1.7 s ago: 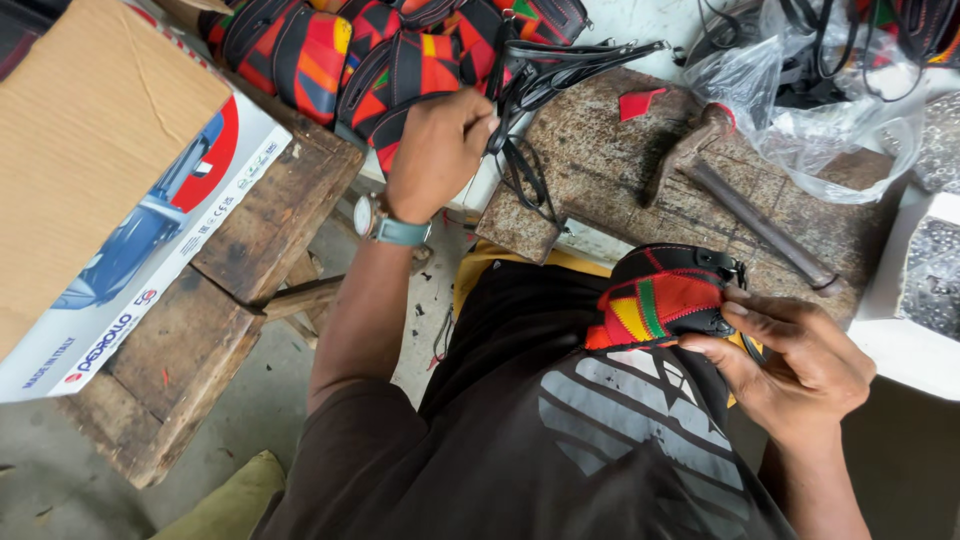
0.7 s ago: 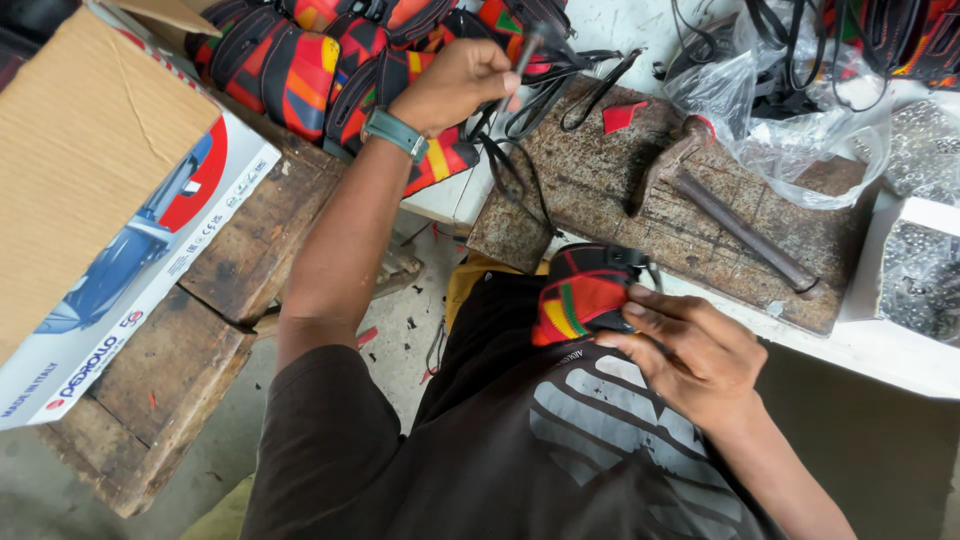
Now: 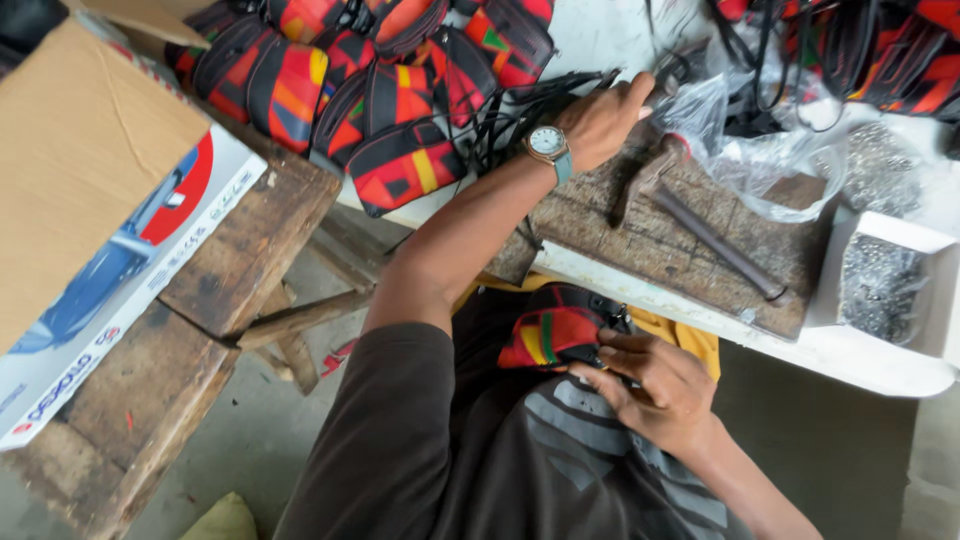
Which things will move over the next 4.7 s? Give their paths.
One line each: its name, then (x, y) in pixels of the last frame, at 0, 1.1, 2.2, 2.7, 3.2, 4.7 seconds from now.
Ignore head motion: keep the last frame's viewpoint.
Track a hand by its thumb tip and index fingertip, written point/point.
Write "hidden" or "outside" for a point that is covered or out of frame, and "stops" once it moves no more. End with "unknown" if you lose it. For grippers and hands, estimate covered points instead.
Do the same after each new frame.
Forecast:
red patterned zip pouch: (552, 333) (513, 328) (517, 324) (514, 322) (522, 323) (505, 316)
claw hammer: (693, 225) (693, 225) (693, 225) (693, 225) (731, 196) (679, 231)
metal punch rod: (660, 83) hidden (512, 277) (506, 274) (531, 282) (499, 268)
left hand: (641, 104)/(647, 79) (544, 128)/(548, 121) (524, 297)/(523, 279) (520, 296)/(521, 280) (527, 300)/(521, 285) (520, 292)/(522, 281)
right hand: (574, 372)/(609, 359) (547, 350)/(570, 339) (551, 324)/(562, 298) (589, 282)/(597, 266) (719, 222)/(738, 216) (573, 282)/(564, 263)

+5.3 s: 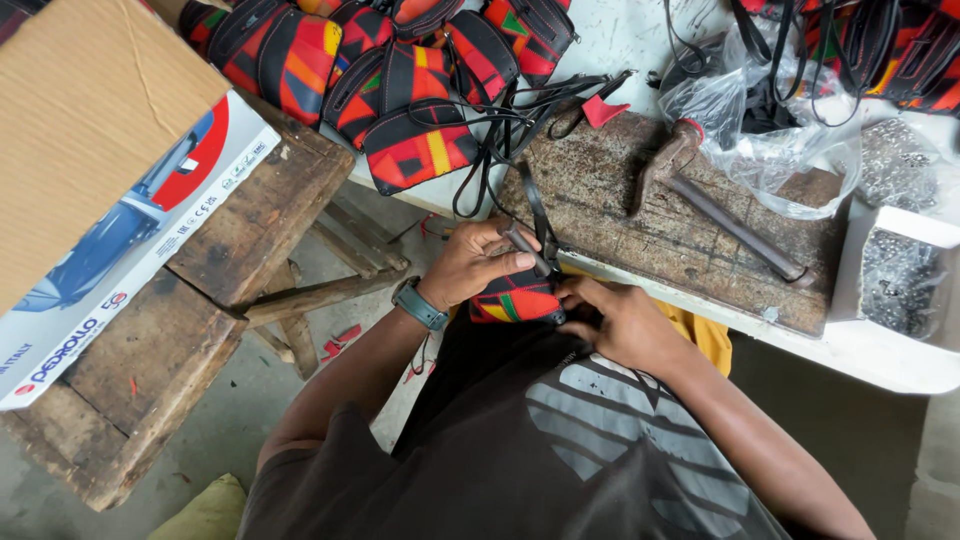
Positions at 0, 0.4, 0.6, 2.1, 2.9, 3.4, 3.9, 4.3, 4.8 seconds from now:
red patterned zip pouch: (518, 297) (506, 299) (501, 284) (535, 288) (528, 281) (528, 276) (502, 283) (705, 211) (692, 148)
claw hammer: (713, 210) (713, 210) (713, 210) (693, 196) (612, 226) (680, 198) (710, 206) stops
metal punch rod: (525, 251) (494, 258) (414, 209) (537, 256) (514, 245) (499, 238) (491, 204) (564, 90) hidden
left hand: (528, 261)/(534, 253) (495, 263)/(500, 254) (440, 226)/(437, 215) (540, 269)/(528, 258) (532, 263)/(528, 249) (521, 246)/(518, 234) (498, 198)/(498, 194) (550, 107)/(544, 97) (658, 150)/(663, 106)
right hand: (567, 334)/(564, 294) (546, 323)/(531, 297) (534, 331)/(514, 300) (690, 205)/(717, 194) (671, 225)/(663, 201) (670, 229)/(687, 186) (526, 306)/(529, 277) (759, 224)/(779, 197) (735, 192)/(770, 171)

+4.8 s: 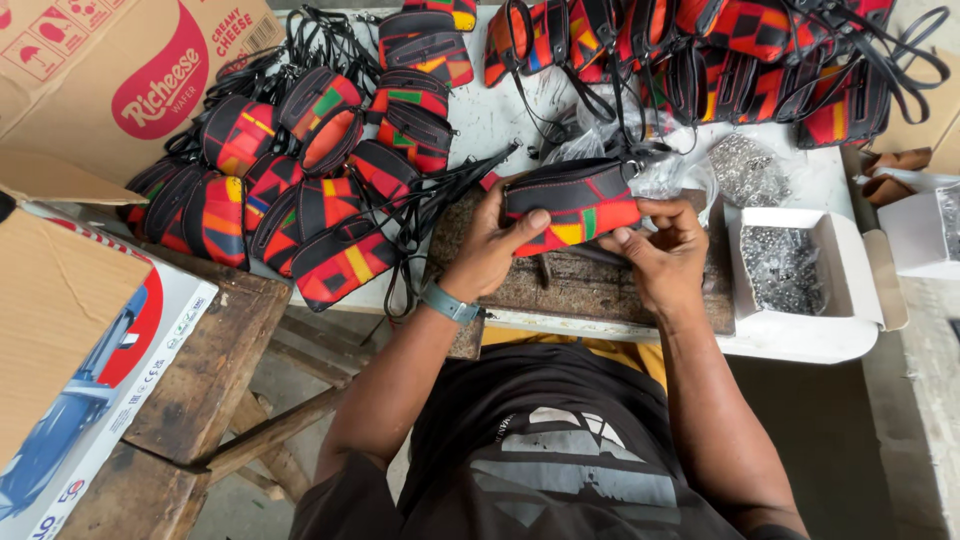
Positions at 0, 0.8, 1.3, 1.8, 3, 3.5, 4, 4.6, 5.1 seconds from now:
red patterned zip pouch: (570, 207) (532, 189) outside hidden hidden hidden hidden hidden hidden
black wrist strap with metal ring: (474, 171) (474, 171) (474, 171) (474, 171) (514, 151) (498, 129) (524, 220) (549, 269) (546, 264)
small black leather tab: hidden hidden hidden hidden hidden hidden (668, 135) (615, 208) (606, 246)
left hand: (539, 218)/(535, 180) (479, 183)/(471, 147) (445, 210)/(444, 188) (407, 245)/(402, 238) (521, 151)/(509, 144) (521, 95)/(511, 86) (539, 177)/(547, 157) (576, 215)/(583, 200) (567, 220)/(571, 205)
right hand: (620, 232)/(640, 210) (584, 208)/(592, 187) outside unknown

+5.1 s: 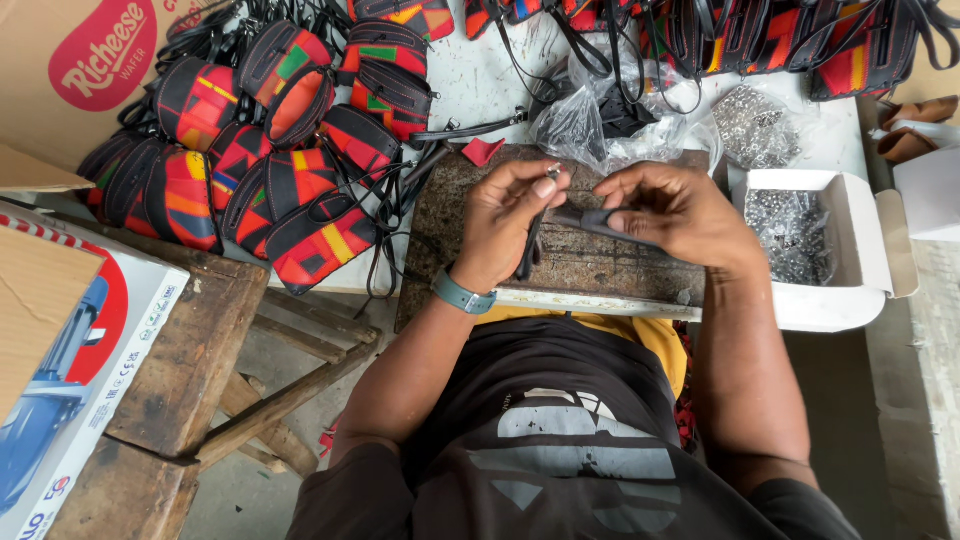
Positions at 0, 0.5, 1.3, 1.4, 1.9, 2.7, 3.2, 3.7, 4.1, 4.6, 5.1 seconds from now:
black wrist strap with metal ring: (533, 240) (552, 232) (566, 280) (565, 283) (569, 299) (595, 307) (584, 301) (590, 300) (606, 242) (614, 248) (614, 248)
small black leather tab: (597, 219) (604, 193) (591, 228) (593, 236) (604, 257) (611, 252) (605, 245) (593, 239) (633, 178) (632, 191) (632, 191)
red patterned zip pouch: (391, 99) (391, 99) (391, 99) (391, 99) (391, 99) (391, 99) (391, 99) (391, 99) (391, 99) (378, 88) (576, 93)
left hand: (555, 192)/(559, 175) (561, 208)/(564, 191) (571, 230)/(583, 209) (575, 239)/(587, 218) (588, 270)/(599, 245) (595, 270)/(600, 240) (596, 261)/(604, 232) (598, 256)/(603, 231) (447, 182)/(444, 170) (437, 99)/(430, 84) (541, 193)/(539, 189)
right hand: (608, 221)/(603, 192) (607, 194)/(616, 178) (602, 244)/(610, 226) (603, 252)/(612, 235) (611, 265)/(628, 261) (619, 261)/(634, 250) (619, 261)/(635, 253) (617, 257)/(631, 245) (638, 181)/(639, 169) (644, 196)/(642, 176) (599, 141)/(610, 104)

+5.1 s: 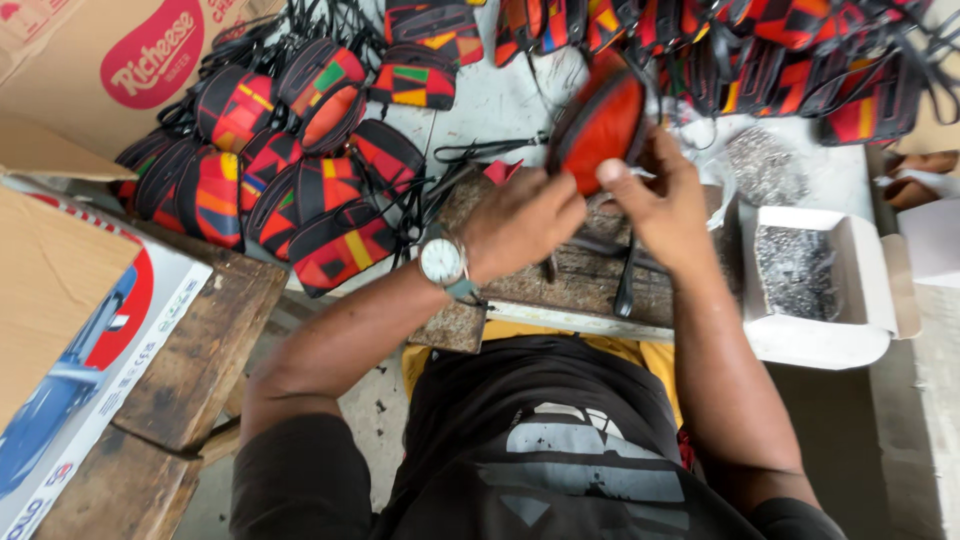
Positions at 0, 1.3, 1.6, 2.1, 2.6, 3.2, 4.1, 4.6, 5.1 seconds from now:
red patterned zip pouch: (600, 125) (593, 208) (608, 206) (608, 207) (610, 206) (609, 206) (629, 207) (636, 206) (624, 202)
left hand: (561, 216)/(559, 211) (602, 177)/(590, 154) (615, 177)/(602, 151) (616, 179)/(604, 154) (616, 176)/(602, 151) (621, 177)/(607, 154) (643, 175)/(621, 153) (654, 182)/(628, 158) (638, 215)/(624, 165)
right hand: (620, 170)/(631, 137) (794, 257)/(794, 263) (777, 157)/(775, 154) (764, 173)/(778, 175) (760, 185)/(761, 178) (788, 160)/(791, 159) (666, 202)/(687, 188) (668, 213)/(695, 201) (648, 225)/(689, 204)

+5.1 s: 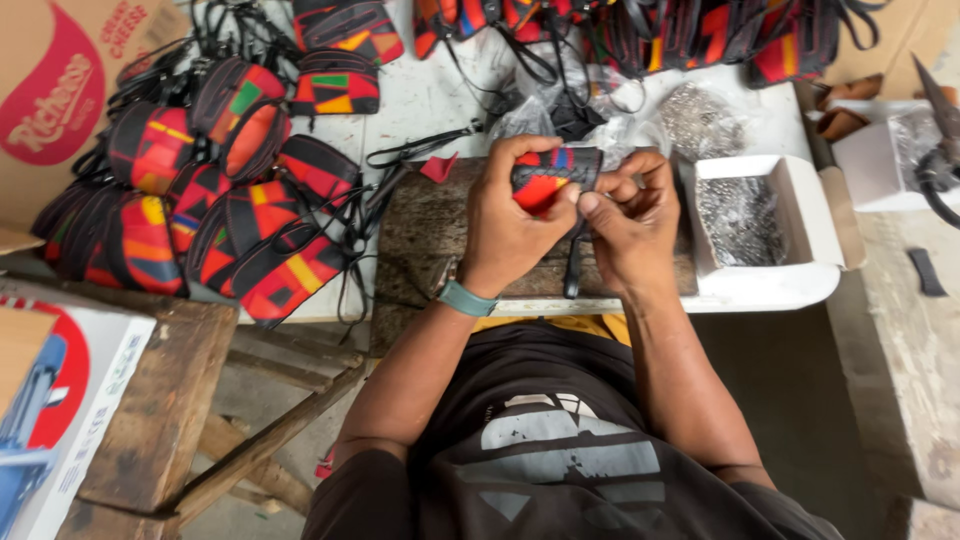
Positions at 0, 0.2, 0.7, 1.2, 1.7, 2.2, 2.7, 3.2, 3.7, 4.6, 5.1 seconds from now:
black wrist strap with metal ring: (573, 267) (573, 267) (573, 267) (573, 267) (573, 267) (573, 267) (573, 267) (573, 267) (573, 267) (577, 278) (538, 269)
small black leather tab: (592, 191) (592, 191) (592, 191) (592, 191) (592, 191) (592, 191) (592, 191) (592, 191) (592, 191) (573, 194) (547, 184)
red patterned zip pouch: (555, 180) (557, 192) (511, 200) (504, 209) (525, 215) (538, 212) (536, 206) (548, 209) (494, 207) (484, 183) (485, 182)
left hand: (572, 190)/(547, 142) (573, 200)/(554, 157) (528, 201)/(503, 164) (519, 213)/(493, 176) (520, 195)/(498, 177) (541, 208)/(505, 175) (542, 198)/(505, 173) (493, 181)/(483, 133) (495, 192)/(474, 175) (472, 203)/(483, 186) (471, 198)/(475, 204)
right hand: (588, 197)/(624, 170) (585, 211)/(613, 191) (726, 183)/(721, 181) (716, 167)/(733, 169) (644, 200)/(651, 189) (566, 206)/(597, 193) (574, 214)/(607, 179) (574, 199)/(576, 128) (561, 165)/(577, 147) (584, 191)/(585, 180) (553, 186)/(555, 174)

